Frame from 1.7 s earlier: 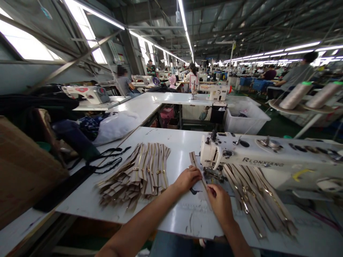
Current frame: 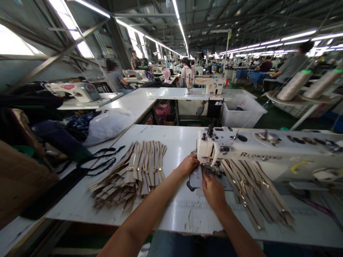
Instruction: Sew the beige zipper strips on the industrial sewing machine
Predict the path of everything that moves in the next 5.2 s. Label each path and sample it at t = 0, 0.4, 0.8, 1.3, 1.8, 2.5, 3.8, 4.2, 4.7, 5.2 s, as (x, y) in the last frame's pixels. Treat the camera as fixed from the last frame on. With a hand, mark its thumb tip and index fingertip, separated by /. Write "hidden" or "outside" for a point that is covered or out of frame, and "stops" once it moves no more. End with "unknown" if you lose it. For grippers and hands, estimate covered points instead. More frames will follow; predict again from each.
beige zipper strip: (202, 168) (202, 171) (203, 171) (203, 172) (203, 171) (203, 169) (202, 169) (193, 174) (193, 178) (209, 192)
right hand: (206, 179)/(203, 172) (206, 181)/(204, 176) (206, 181)/(203, 176) (207, 185)/(205, 183) (208, 188)/(206, 189) (205, 182)/(205, 180) (205, 182)/(202, 178) (213, 179)/(209, 175) (214, 179)/(211, 175) (213, 181)/(209, 176)

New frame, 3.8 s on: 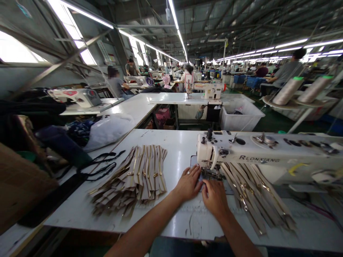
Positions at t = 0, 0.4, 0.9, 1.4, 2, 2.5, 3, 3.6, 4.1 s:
beige zipper strip: (202, 173) (194, 177) (193, 182) (209, 196) (211, 219) (212, 219) (212, 220) (211, 215) (210, 213)
left hand: (201, 182)/(202, 169) (197, 206)/(202, 197) (198, 197)/(200, 198) (208, 182)/(202, 182) (202, 182)/(204, 181) (201, 184)/(206, 180) (202, 181)/(206, 182) (203, 178)/(206, 178) (204, 177)/(206, 176)
right hand: (206, 186)/(202, 182) (214, 183)/(209, 179) (214, 183)/(211, 179) (213, 185)/(209, 180) (207, 185)/(204, 184) (207, 184)/(204, 182) (207, 185)/(204, 181) (206, 183)/(203, 179) (206, 181)/(204, 177)

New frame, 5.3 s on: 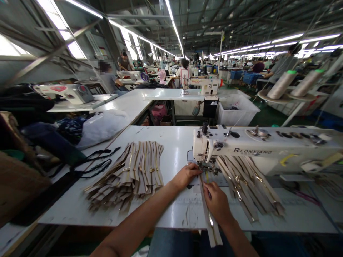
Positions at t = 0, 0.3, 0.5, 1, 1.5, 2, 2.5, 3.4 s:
beige zipper strip: (206, 204) (205, 201) (205, 199) (202, 189) (200, 180) (199, 179) (194, 186) (148, 169)
left hand: (199, 173)/(204, 173) (199, 174)/(204, 174) (199, 176)/(202, 175) (198, 175)/(201, 174) (197, 174)/(201, 173) (197, 173)/(201, 172) (190, 188)/(194, 185) (144, 163)/(147, 164)
right hand: (207, 188)/(202, 184) (206, 188)/(202, 184) (206, 187)/(202, 183) (203, 175)/(200, 173) (202, 175)/(200, 170) (202, 175)/(200, 169) (197, 181)/(193, 175) (198, 179)/(195, 175)

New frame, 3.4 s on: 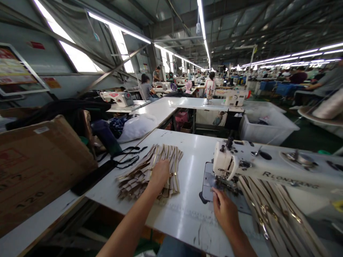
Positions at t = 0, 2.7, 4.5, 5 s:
beige zipper strip: hidden (200, 193) (207, 187) (209, 187)
left hand: (164, 165)/(167, 167) (197, 165)/(198, 170) (210, 188)/(214, 190) (210, 188)/(212, 190)
right hand: (215, 194)/(211, 188) (208, 210)/(201, 218) unknown

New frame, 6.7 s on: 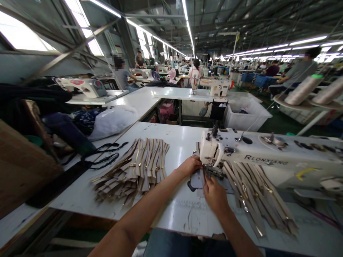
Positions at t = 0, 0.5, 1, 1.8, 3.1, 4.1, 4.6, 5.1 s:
beige zipper strip: (203, 170) (204, 169) (204, 169) (204, 172) (205, 172) (201, 171) (199, 171) (194, 173)
left hand: (202, 168)/(201, 171) (202, 167)/(201, 170) (203, 167)/(203, 170) (202, 169)/(202, 168) (203, 182)/(208, 178) (202, 182)/(204, 168) (202, 185)/(204, 174) (204, 198)/(199, 195)
right hand: (208, 183)/(205, 175) (207, 182)/(204, 175) (207, 182)/(205, 175) (207, 182)/(204, 176) (208, 185)/(207, 187) (205, 186)/(201, 181) unknown

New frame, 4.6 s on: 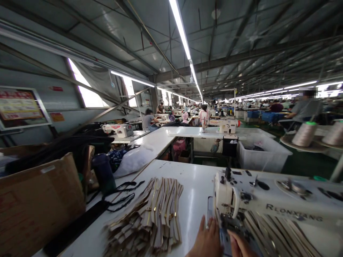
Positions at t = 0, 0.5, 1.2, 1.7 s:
beige zipper strip: (219, 223) (212, 225) outside outside
left hand: (224, 247)/(225, 229) outside (227, 238)/(228, 237) (227, 238)/(230, 241)

